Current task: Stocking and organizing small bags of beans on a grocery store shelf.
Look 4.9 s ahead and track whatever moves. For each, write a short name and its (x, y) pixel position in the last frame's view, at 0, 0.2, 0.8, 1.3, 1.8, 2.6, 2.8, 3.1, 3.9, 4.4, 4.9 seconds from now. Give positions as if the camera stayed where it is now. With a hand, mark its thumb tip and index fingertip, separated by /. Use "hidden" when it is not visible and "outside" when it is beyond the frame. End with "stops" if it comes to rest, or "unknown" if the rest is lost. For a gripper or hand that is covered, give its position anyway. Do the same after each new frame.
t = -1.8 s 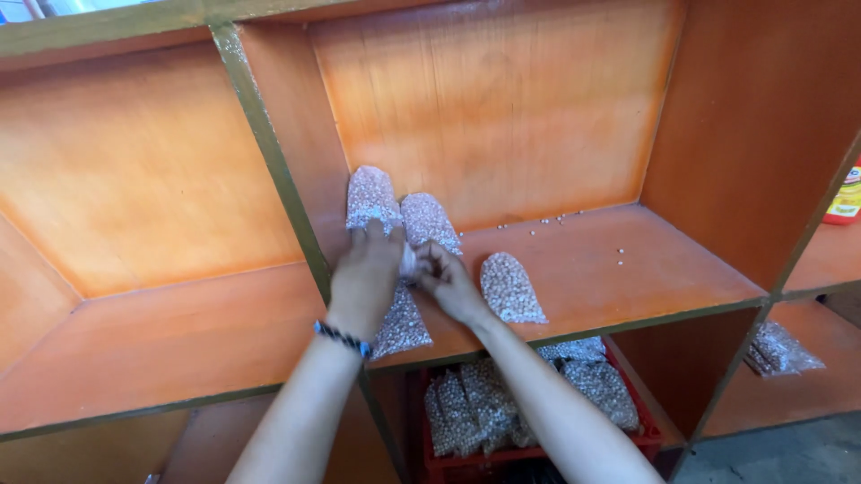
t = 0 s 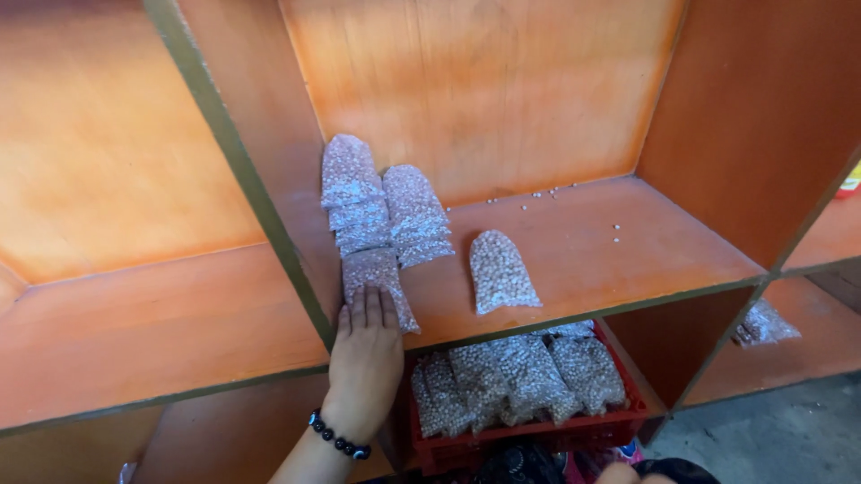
small clear bag of beans: (413, 203) (413, 203) (413, 203) (413, 203) (419, 202) (426, 217) (425, 225) (413, 259) (368, 288) stops
left hand: (387, 329)/(378, 290) (387, 329)/(380, 292) (397, 311)/(389, 272) (400, 264)/(397, 237) (417, 233)/(411, 210) (421, 238)/(415, 209) (427, 249)/(422, 221) (400, 287)/(405, 244) (355, 320)/(345, 290) (367, 330)/(357, 282) (367, 321)/(356, 281)

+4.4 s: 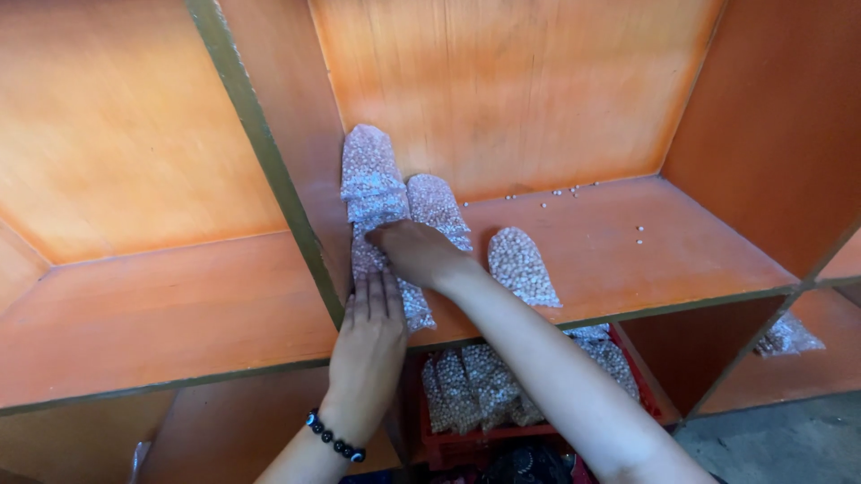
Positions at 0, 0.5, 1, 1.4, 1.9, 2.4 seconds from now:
left hand: (389, 319)/(381, 270) (389, 310)/(380, 269) (395, 312)/(387, 265) (424, 320)/(411, 264) (449, 242)/(446, 231) (450, 244)/(441, 229)
right hand: (384, 247)/(369, 238) (391, 248)/(365, 231) (439, 321)/(407, 269) (462, 290)/(440, 256) (479, 251)/(464, 221) (468, 237)/(454, 213)

